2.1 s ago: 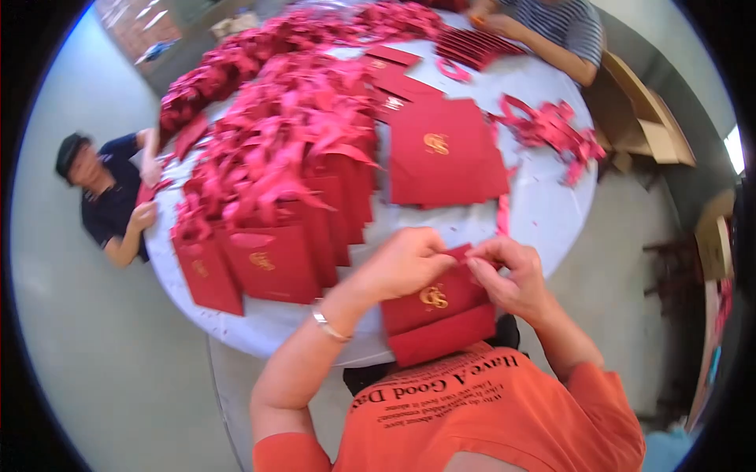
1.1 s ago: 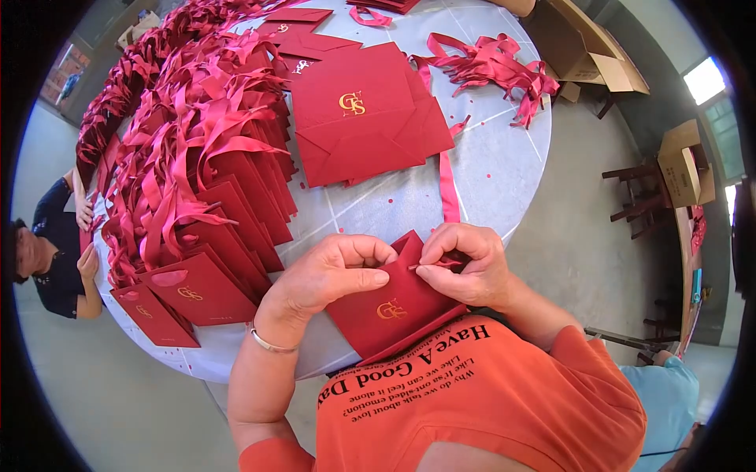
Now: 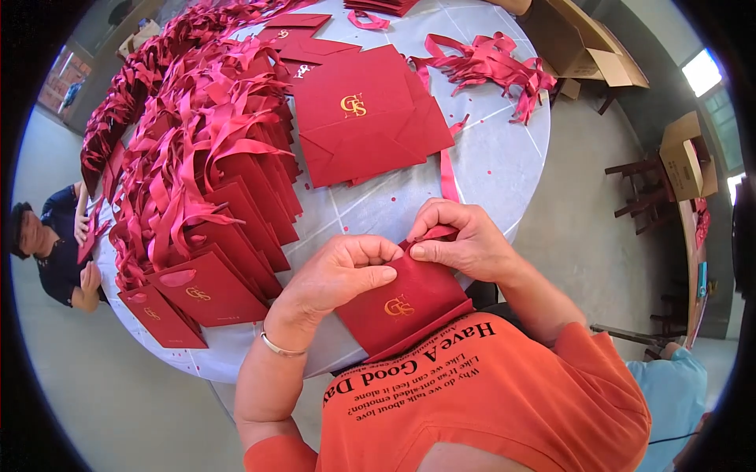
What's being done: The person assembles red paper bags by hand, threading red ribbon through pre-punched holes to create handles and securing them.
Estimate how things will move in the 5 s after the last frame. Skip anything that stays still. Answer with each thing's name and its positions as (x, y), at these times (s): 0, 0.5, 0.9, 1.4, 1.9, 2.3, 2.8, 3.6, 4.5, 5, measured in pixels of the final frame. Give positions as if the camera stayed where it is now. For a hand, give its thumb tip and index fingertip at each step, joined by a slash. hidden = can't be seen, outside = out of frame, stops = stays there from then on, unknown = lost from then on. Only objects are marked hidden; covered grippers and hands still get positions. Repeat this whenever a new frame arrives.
red paper bag with gold logo: (402, 302) (406, 304) (405, 301) (401, 302) (400, 304) (400, 303) (398, 304) (398, 302) (417, 311) (416, 313)
pink-red satin ribbon: (450, 191) (449, 192) (454, 196) (456, 205) (453, 207) (453, 206) (457, 218) (455, 208) (463, 251) (429, 240)
left hand: (395, 275)/(408, 260) (402, 275)/(402, 272) (393, 259)/(396, 263) (394, 258)/(403, 261) (396, 264)/(406, 260) (397, 264)/(406, 260) (393, 263)/(399, 259) (387, 262)/(397, 257) (405, 275)/(389, 263) (400, 281)/(388, 271)
right hand: (413, 253)/(414, 241) (414, 257)/(416, 247) (432, 249)/(428, 242) (418, 265)/(419, 257) (417, 266)/(419, 259) (417, 266)/(420, 259) (415, 275)/(421, 271) (408, 270)/(412, 265) (400, 270)/(390, 265) (361, 193)/(364, 177)

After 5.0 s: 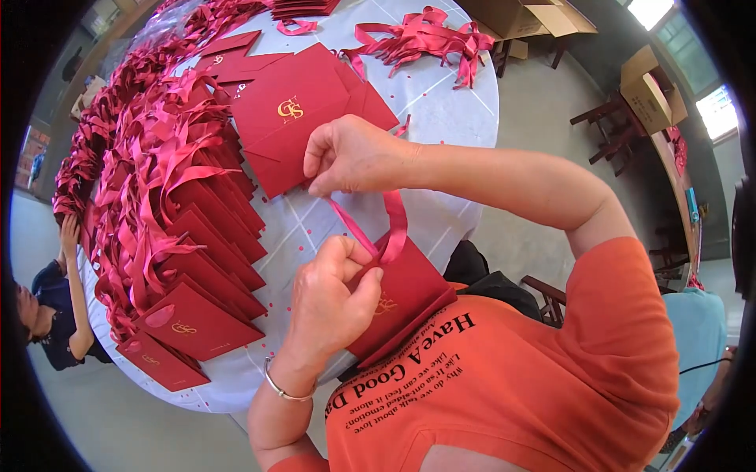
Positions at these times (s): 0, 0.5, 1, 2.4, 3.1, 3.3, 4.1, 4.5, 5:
pink-red satin ribbon: (396, 224) (383, 210) (384, 226) (416, 246) (405, 260) (382, 273) (364, 232) stops
left hand: (373, 272)/(359, 264) (369, 265)/(362, 245) (373, 265)/(371, 247) (384, 253)/(381, 247) (369, 256)/(366, 251) (366, 257)/(356, 240) (324, 287)/(327, 268) (331, 301)/(340, 285) (337, 284)/(348, 279)
right hand: (317, 194)/(316, 177) (367, 182)/(362, 177) (395, 235)/(375, 213) (510, 237)/(492, 219) (531, 251)/(542, 234) (465, 278)/(463, 257) (388, 247)/(392, 242) (397, 244)/(404, 238) (386, 278)/(382, 273)

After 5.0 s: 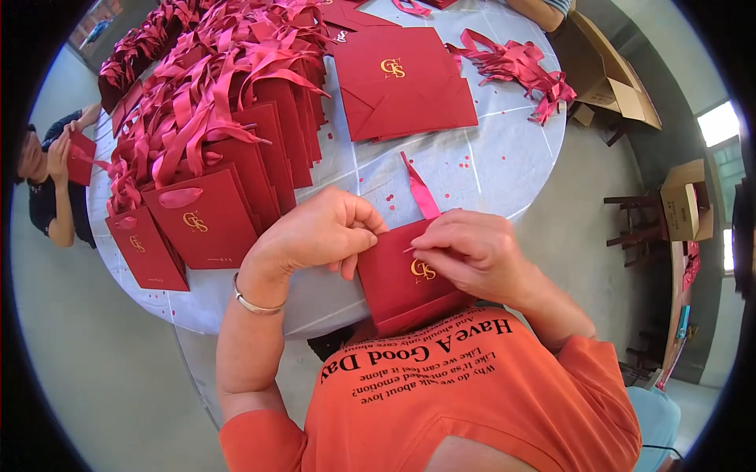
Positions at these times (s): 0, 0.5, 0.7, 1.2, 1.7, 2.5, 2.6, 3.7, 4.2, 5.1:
red paper bag with gold logo: (416, 276) (408, 278) (407, 278) (404, 277) (403, 277) (391, 278) (393, 280) (408, 275) (425, 274) (418, 272)
pink-red satin ribbon: (425, 203) (419, 202) (415, 201) (422, 199) (420, 197) (412, 186) (413, 186) (421, 177) (449, 259) (419, 261)
left hand: (369, 239)/(379, 240) (366, 252)/(375, 249) (366, 254)/(375, 253) (373, 251)/(381, 249) (372, 252)/(381, 251) (362, 242)/(374, 245) (366, 243)/(378, 245) (385, 242)/(392, 241) (405, 253)/(397, 244) (382, 247)/(370, 235)
right hand: (421, 250)/(422, 242) (416, 253)/(424, 247) (415, 253)/(422, 247) (402, 256)/(411, 254) (401, 258)/(411, 255) (380, 245)/(385, 243) (383, 247)/(390, 244) (395, 242)/(399, 232) (415, 232)/(393, 226) (385, 211)/(376, 192)

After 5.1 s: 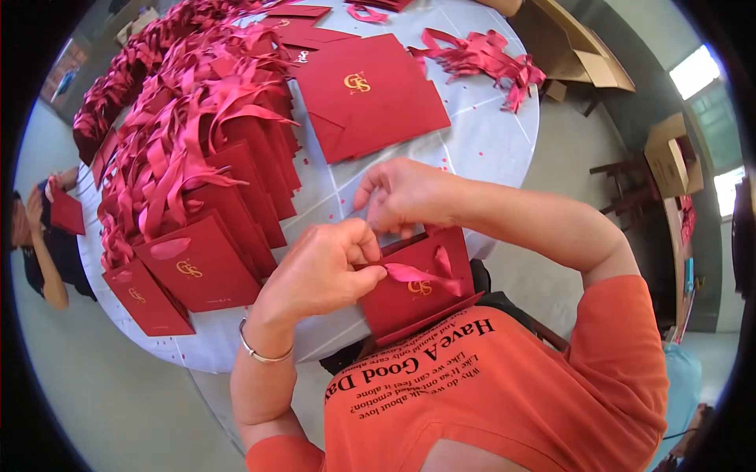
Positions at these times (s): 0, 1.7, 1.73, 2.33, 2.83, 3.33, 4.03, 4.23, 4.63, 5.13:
red paper bag with gold logo: (416, 287) (425, 288) (424, 289) (420, 289) (380, 273) (372, 271) (368, 282) stops
pink-red satin ribbon: (416, 275) (414, 281) (413, 282) (403, 262) (400, 244) (389, 260) (391, 272) (396, 273) (395, 274) (397, 265)
left hand: (377, 268)/(363, 258) (380, 276)/(386, 262) (380, 275)/(387, 262) (369, 255)/(381, 244) (371, 223)/(378, 205) (416, 311)/(367, 225) (408, 331)/(374, 234) (406, 331)/(375, 236) unknown
right hand: (374, 232)/(362, 213) (390, 230)/(376, 231) (388, 231)/(375, 233) (459, 243)/(456, 231) (452, 264)/(454, 252) (461, 245)/(454, 229) (465, 223)/(462, 209) (474, 258)/(471, 233) (468, 255)/(471, 247) (480, 248)/(489, 241)

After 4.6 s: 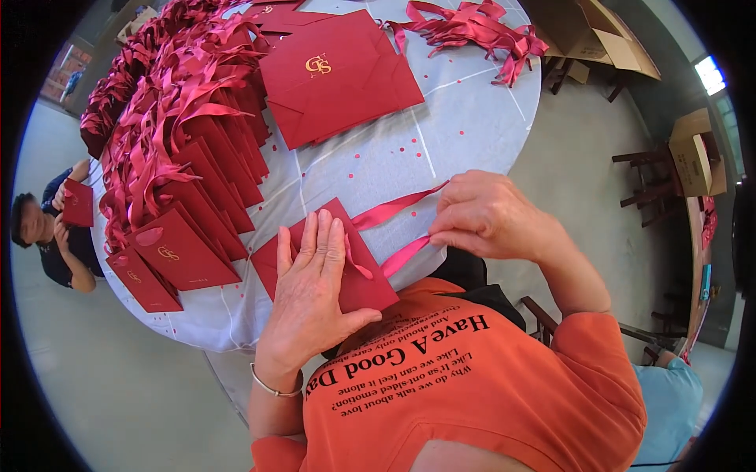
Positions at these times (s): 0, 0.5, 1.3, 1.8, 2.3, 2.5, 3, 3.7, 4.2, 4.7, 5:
red paper bag with gold logo: (325, 262) (325, 262) (321, 265) (317, 265) (316, 260) (315, 259) (315, 264) (307, 250) (308, 256) (320, 332) (348, 257)
pink-red satin ribbon: (358, 257) (360, 248) (353, 254) (347, 250) (347, 246) (346, 246) (347, 243) (336, 229) (338, 231) (387, 307) (303, 157)
right hand: (438, 241)/(441, 233) (452, 234)/(463, 227) (444, 296)/(443, 292) (449, 294)/(451, 293) (444, 214)/(441, 207) (447, 210)/(442, 196) (427, 200)/(430, 194) (420, 224)/(407, 216) (421, 199)/(418, 187) (498, 237)/(508, 216) (309, 121)/(304, 112)

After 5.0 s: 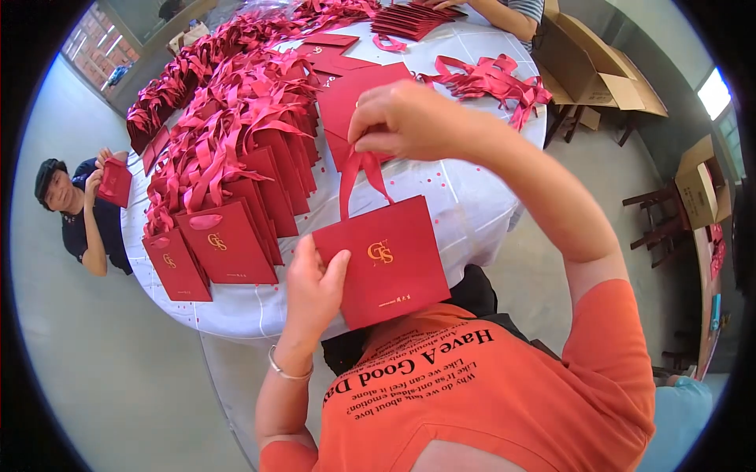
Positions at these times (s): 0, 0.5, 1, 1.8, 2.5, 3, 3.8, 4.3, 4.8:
pink-red satin ribbon: (354, 177) (362, 178) (365, 176) (373, 173) (376, 170) (377, 183) (371, 187) stops
pink-red satin ribbon: hidden hidden hidden (446, 143) (437, 158) (441, 167) (451, 178) stops
left hand: (345, 256)/(328, 237) (363, 257)/(358, 220) (362, 259)/(357, 222) (360, 243)/(355, 222) (365, 219)/(367, 203) (367, 235)/(381, 228) (367, 233)/(375, 226) (367, 239)/(376, 232) (367, 236)/(381, 230)
right hand: (364, 148)/(360, 141) (386, 133)/(380, 121) (488, 80)/(480, 71) (410, 187)/(405, 181) (387, 193)/(385, 185) (427, 223)/(399, 210) (402, 233)/(408, 224) (395, 245)/(406, 236) (407, 237)/(409, 227)

